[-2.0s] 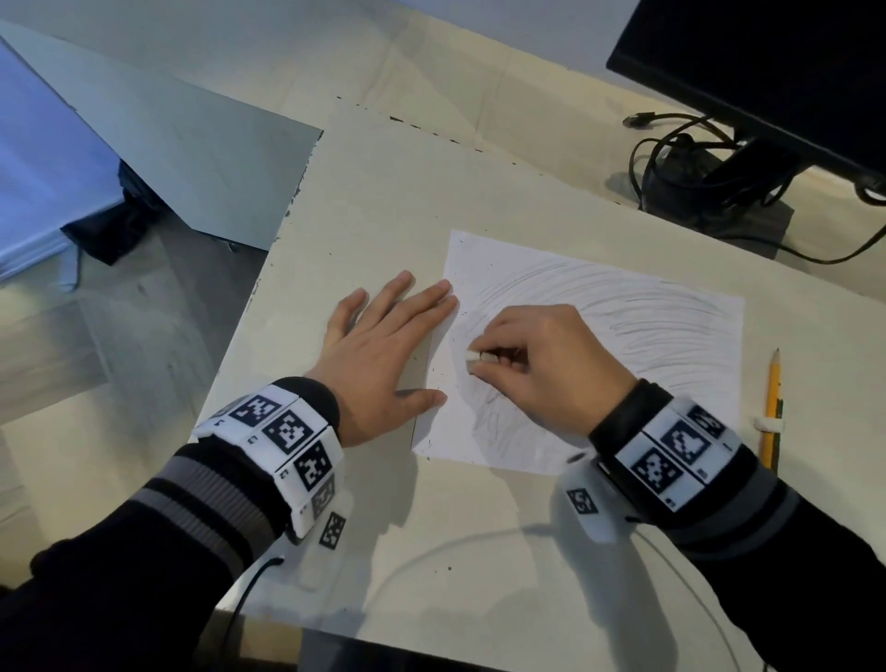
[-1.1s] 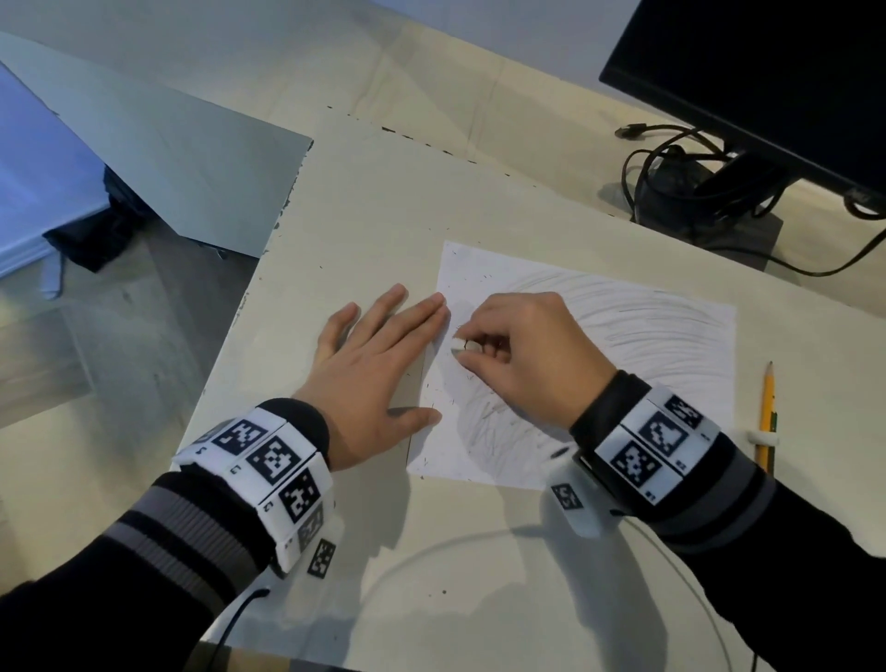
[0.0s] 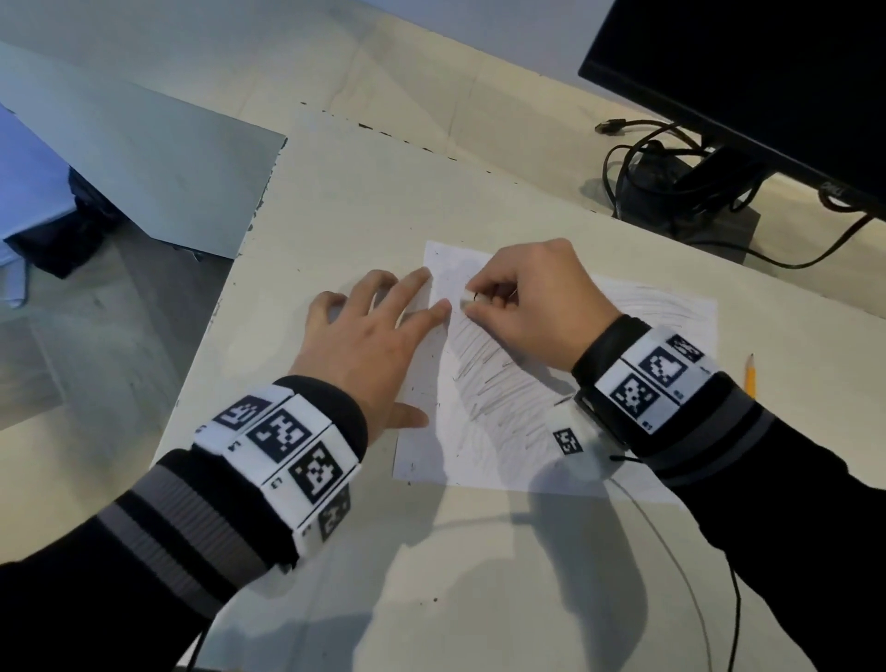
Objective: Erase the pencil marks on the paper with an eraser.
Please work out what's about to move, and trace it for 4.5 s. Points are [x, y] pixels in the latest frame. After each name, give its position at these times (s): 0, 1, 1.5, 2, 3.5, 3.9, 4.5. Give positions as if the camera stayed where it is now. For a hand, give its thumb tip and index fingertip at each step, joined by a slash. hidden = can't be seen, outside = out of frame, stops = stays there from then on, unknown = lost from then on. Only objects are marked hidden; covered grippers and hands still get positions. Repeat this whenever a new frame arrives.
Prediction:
small white eraser: [471, 295] [470, 280] [478, 291] [485, 290] [457, 366] [465, 371] [468, 379]
right hand: [464, 300]/[466, 296] [468, 282]/[469, 278] [473, 293]/[474, 284] [479, 295]/[479, 290] [448, 368]/[448, 365] [456, 376]/[456, 372] [461, 383]/[461, 377]

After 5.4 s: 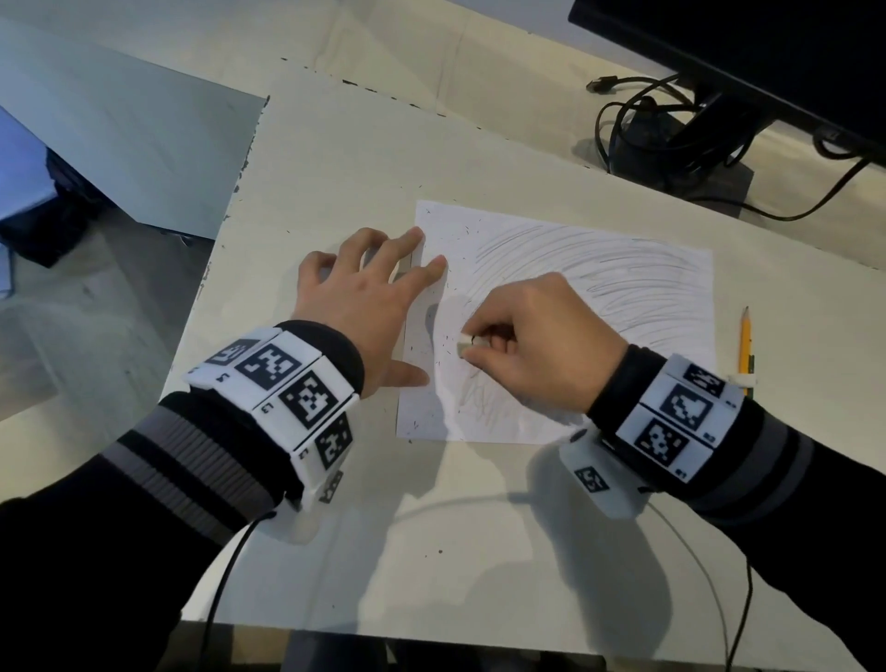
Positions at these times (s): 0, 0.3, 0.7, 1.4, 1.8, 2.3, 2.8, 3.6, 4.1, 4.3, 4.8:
small white eraser: [469, 339] [468, 348] [467, 392] [473, 418] [475, 367] [476, 379] [478, 311] [465, 329] [470, 288] [482, 258] [479, 264]
left hand: [431, 371]/[441, 252] [430, 370]/[440, 251] [441, 375]/[441, 254] [447, 371]/[439, 255] [446, 372]/[438, 255] [449, 373]/[440, 254] [446, 373]/[440, 254] [449, 370]/[440, 241] [446, 370]/[438, 240] [445, 369]/[438, 239] [448, 364]/[447, 228]
right hand: [459, 348]/[460, 346] [460, 356]/[461, 356] [464, 397]/[465, 398] [470, 422]/[474, 426] [473, 378]/[480, 378] [474, 388]/[477, 385] [478, 316]/[482, 314] [461, 336]/[464, 331] [465, 294]/[467, 289] [473, 265]/[477, 262] [476, 273]/[480, 272]

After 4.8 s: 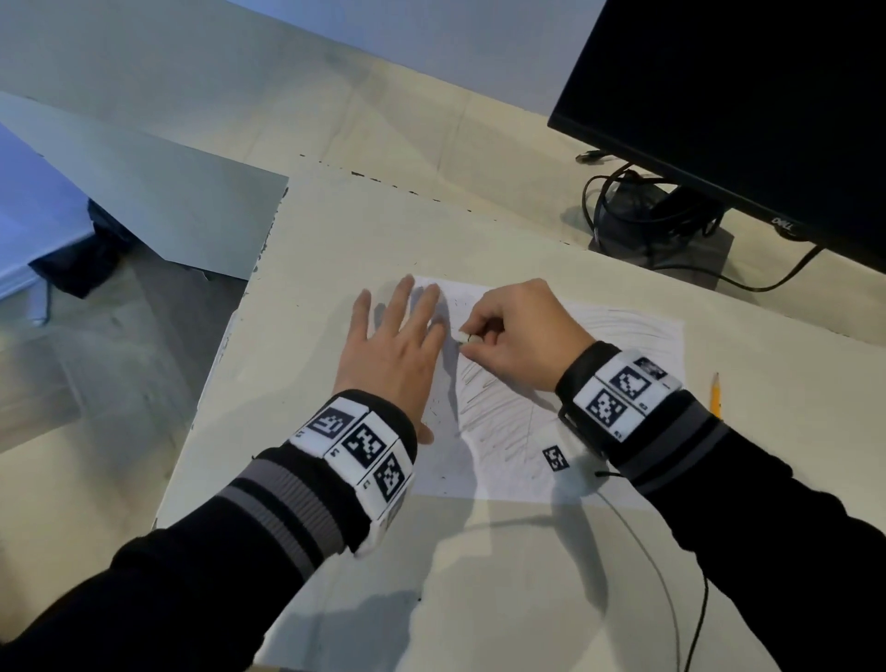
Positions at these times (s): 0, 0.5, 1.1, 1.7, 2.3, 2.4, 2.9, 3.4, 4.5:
small white eraser: [464, 337] [469, 316] [465, 322] [477, 319] [482, 323] [503, 297] [466, 348] [466, 357] [464, 404]
left hand: [435, 424]/[437, 303] [432, 431]/[437, 308] [433, 429]/[438, 306] [435, 430]/[449, 301] stops
right hand: [461, 344]/[465, 344] [465, 321]/[467, 315] [461, 323]/[465, 324] [473, 319]/[477, 321] [478, 326]/[482, 329] [495, 300]/[499, 303] [462, 350]/[467, 355] [463, 360]/[467, 360] [460, 411]/[466, 410]

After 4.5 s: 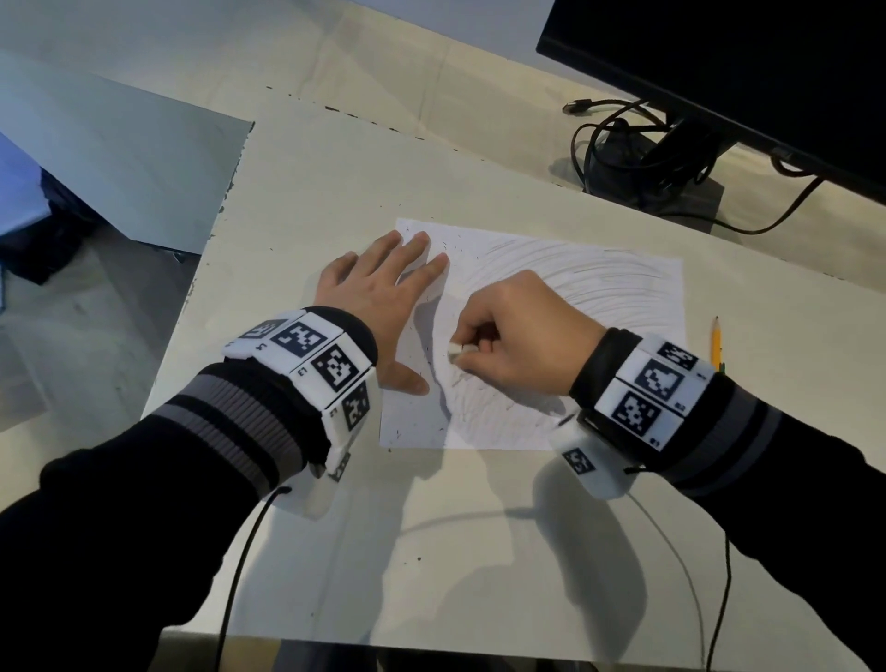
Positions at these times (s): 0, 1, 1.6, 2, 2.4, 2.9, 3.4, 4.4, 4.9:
small white eraser: [458, 349] [461, 400] [463, 420] [469, 427] [474, 394] [471, 422] [478, 430] [473, 440] [473, 402]
right hand: [454, 356]/[460, 355] [466, 404]/[457, 408] [469, 424]/[461, 425] [476, 433]/[469, 438] [480, 402]/[474, 407] [475, 425]/[472, 431] [485, 435]/[478, 439] [482, 438]/[473, 444] [478, 407]/[470, 409]

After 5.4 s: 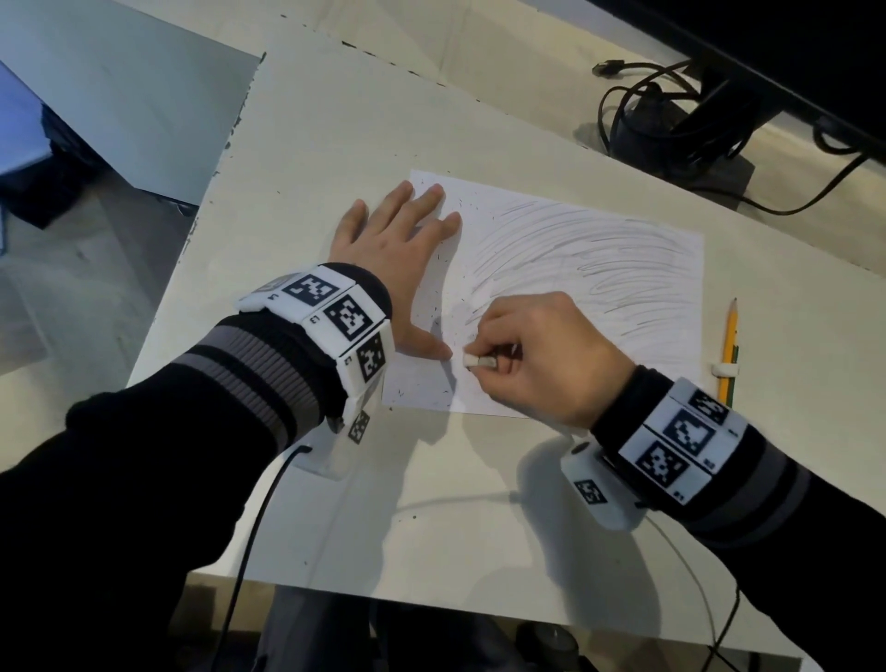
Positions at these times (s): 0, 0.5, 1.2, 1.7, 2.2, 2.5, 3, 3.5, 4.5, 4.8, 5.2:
small white eraser: [479, 360] [479, 312] [473, 335] [480, 293] [480, 284] [484, 274] [471, 287] [479, 251] [484, 245] [488, 245] [517, 216]
right hand: [481, 363]/[477, 366] [475, 320]/[476, 315] [466, 341]/[470, 338] [473, 301]/[476, 299] [473, 290]/[474, 286] [474, 279]/[476, 273] [467, 294]/[471, 293] [472, 257]/[476, 257] [475, 249]/[477, 244] [480, 251]/[482, 246] [509, 221]/[512, 218]

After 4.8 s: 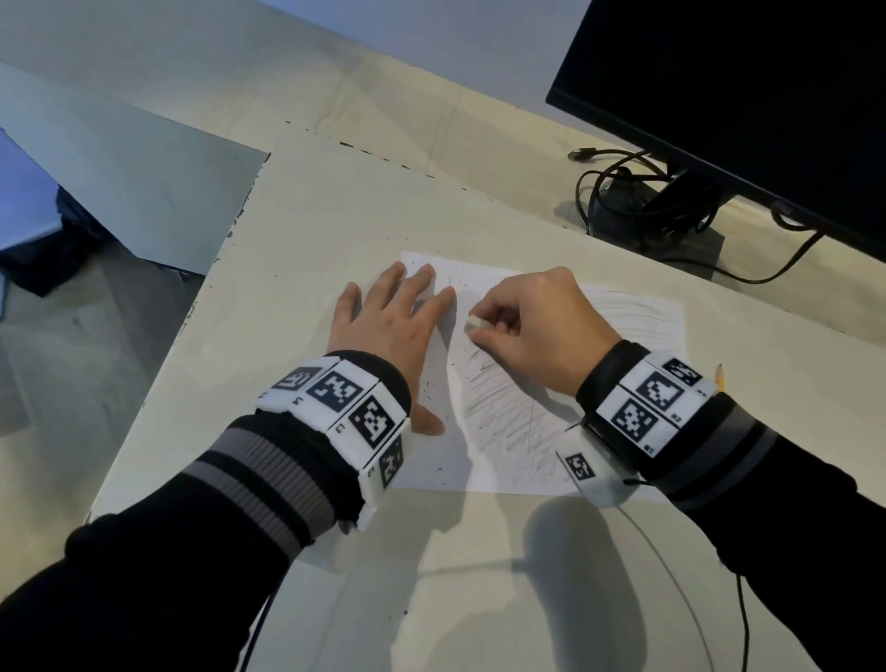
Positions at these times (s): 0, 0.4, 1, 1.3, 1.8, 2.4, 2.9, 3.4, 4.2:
small white eraser: [476, 321] [504, 293] [495, 277] [486, 280] [505, 260] [496, 275] [497, 254] [521, 257] [506, 290]
right hand: [469, 327]/[471, 322] [496, 298]/[499, 295] [490, 279]/[489, 279] [480, 281]/[481, 282] [497, 263]/[497, 261] [496, 273]/[493, 268] [491, 253]/[491, 243] [515, 257]/[518, 249] [501, 291]/[500, 288]

